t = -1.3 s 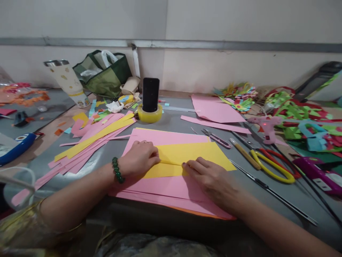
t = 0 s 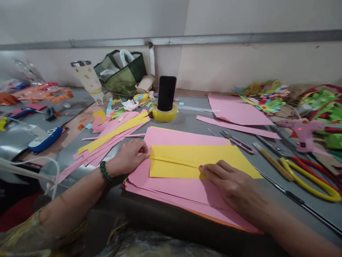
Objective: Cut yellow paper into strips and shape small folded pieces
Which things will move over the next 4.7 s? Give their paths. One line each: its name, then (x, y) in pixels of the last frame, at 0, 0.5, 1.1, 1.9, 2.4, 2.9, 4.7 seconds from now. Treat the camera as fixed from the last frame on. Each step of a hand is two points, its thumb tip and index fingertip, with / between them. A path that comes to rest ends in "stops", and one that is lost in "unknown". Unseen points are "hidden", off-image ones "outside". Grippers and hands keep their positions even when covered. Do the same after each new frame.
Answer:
folded yellow paper strip: (186, 163) (185, 163) (188, 164) (186, 164) (178, 161) (181, 164) (185, 167)
left hand: (149, 153)/(146, 155) (150, 158)/(164, 158) (192, 208)/(182, 162) (179, 206)/(163, 159) (169, 199)/(156, 158) (168, 197)/(156, 158) (193, 206)/(173, 161)
right hand: (212, 177)/(200, 170) (211, 176)/(201, 170) (209, 178)/(201, 171) (210, 178)/(201, 171) (199, 170)/(181, 160) (202, 176)/(198, 178) unknown

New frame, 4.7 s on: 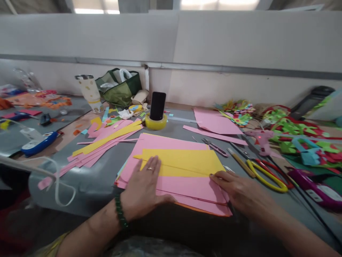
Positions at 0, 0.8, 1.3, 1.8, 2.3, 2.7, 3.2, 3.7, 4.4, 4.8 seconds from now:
folded yellow paper strip: (171, 166) (171, 165) (171, 164) (161, 163) (160, 162) (160, 162) (169, 162) (168, 164) (161, 164) (161, 164)
long metal craft knife: (230, 170) (230, 170) (230, 170) (270, 191) (244, 177) (249, 185) (249, 185) (249, 185) (269, 191) (268, 191)
left hand: (176, 197)/(161, 161) (161, 191)/(150, 161) (174, 199)/(169, 162) (199, 196)/(204, 170) (201, 201)/(206, 172) (204, 202)/(205, 169) (167, 199)/(164, 160) (144, 190)/(139, 161) (202, 204)/(205, 171) unknown

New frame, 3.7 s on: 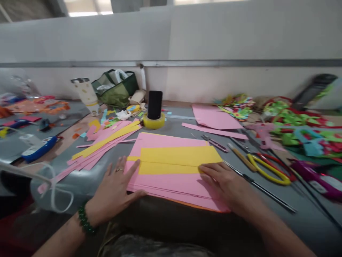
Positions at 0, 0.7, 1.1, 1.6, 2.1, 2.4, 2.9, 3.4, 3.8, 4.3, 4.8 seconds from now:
folded yellow paper strip: (168, 162) (161, 162) (161, 162) (161, 162) (163, 162) (165, 162) (167, 164) stops
long metal craft knife: (254, 183) (273, 185) (272, 184) (242, 181) (241, 181) (242, 183) (248, 187) (245, 181) (242, 179) (244, 182) (241, 179)
left hand: (145, 189)/(139, 160) (204, 201)/(206, 167) unknown
right hand: (204, 174)/(198, 169) (271, 187)/(268, 188) (270, 188)/(270, 190) (243, 184)/(239, 183) (244, 183)/(238, 182) (246, 185)/(241, 185) (250, 187)/(245, 188) (247, 182)/(243, 183) (244, 181)/(240, 181) stops

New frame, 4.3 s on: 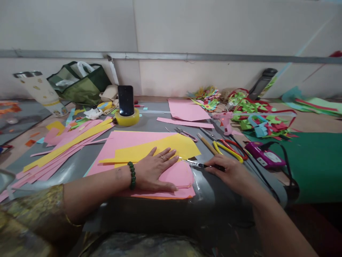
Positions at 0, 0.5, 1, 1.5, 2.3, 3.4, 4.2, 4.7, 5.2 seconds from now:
folded yellow paper strip: (139, 160) (138, 159) (139, 157) (141, 156) (140, 157) (140, 158) (146, 158) hidden hidden
long metal craft knife: (204, 166) (202, 164) (203, 166) (201, 159) (199, 162) (197, 161) (198, 159) (200, 163) (196, 163)
right hand: (207, 166)/(204, 167) (205, 166)/(203, 167) (206, 167)/(204, 168) (204, 161)/(202, 161) (203, 163)/(201, 164) (198, 163)/(197, 164) (199, 161)/(198, 161) (200, 163)/(199, 164) (197, 164)/(197, 165)

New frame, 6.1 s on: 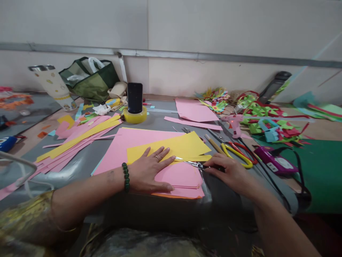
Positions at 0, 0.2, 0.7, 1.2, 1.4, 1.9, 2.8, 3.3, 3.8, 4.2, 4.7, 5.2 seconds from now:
wide yellow paper sheet: (168, 148) (167, 149) (168, 149) (169, 149) (168, 149) hidden hidden (174, 146) stops
folded yellow paper strip: (177, 159) (177, 159) (180, 159) (183, 159) (182, 159) hidden hidden (180, 152) (179, 154) (179, 155) (181, 155) (180, 161)
long metal craft knife: (203, 166) (202, 165) (203, 168) (198, 166) (196, 165) (193, 167) (188, 166) (193, 161) (190, 166) (186, 165) stops
right hand: (204, 167)/(204, 168) (204, 167)/(204, 168) (205, 169)/(204, 171) (198, 168)/(196, 168) (196, 166)/(193, 166) (196, 169)/(193, 172) (192, 167)/(189, 169) (196, 161)/(193, 162) (191, 166)/(189, 167) (190, 166)/(187, 168) (187, 167)/(185, 170) (191, 166)/(187, 168)

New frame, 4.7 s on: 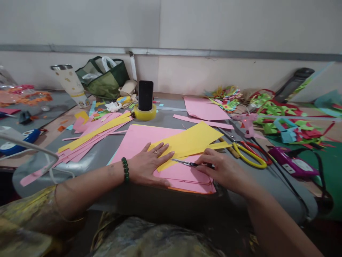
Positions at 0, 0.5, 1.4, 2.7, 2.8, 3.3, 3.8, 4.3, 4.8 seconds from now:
folded yellow paper strip: (192, 152) (192, 158) (198, 151) (192, 160) (191, 160) (189, 163) (187, 163) (187, 156) (189, 157)
long metal craft knife: (194, 165) (195, 164) (194, 165) (190, 166) (190, 165) (186, 169) (185, 168) (185, 163) (186, 164)
left hand: (170, 186)/(174, 153) (168, 187)/(174, 153) (167, 187)/(176, 151) (163, 167)/(172, 152) (164, 158)/(171, 151) (163, 157)/(171, 149) (164, 164)/(174, 152) (160, 176)/(169, 151) (159, 179)/(176, 157)
right hand: (198, 164)/(195, 167) (202, 164)/(198, 165) (201, 165)/(197, 167) (198, 165)/(193, 168) (199, 165)/(193, 167) (194, 171)/(190, 175) (192, 167)/(188, 170) (191, 162)/(187, 164) (191, 164)/(186, 166)

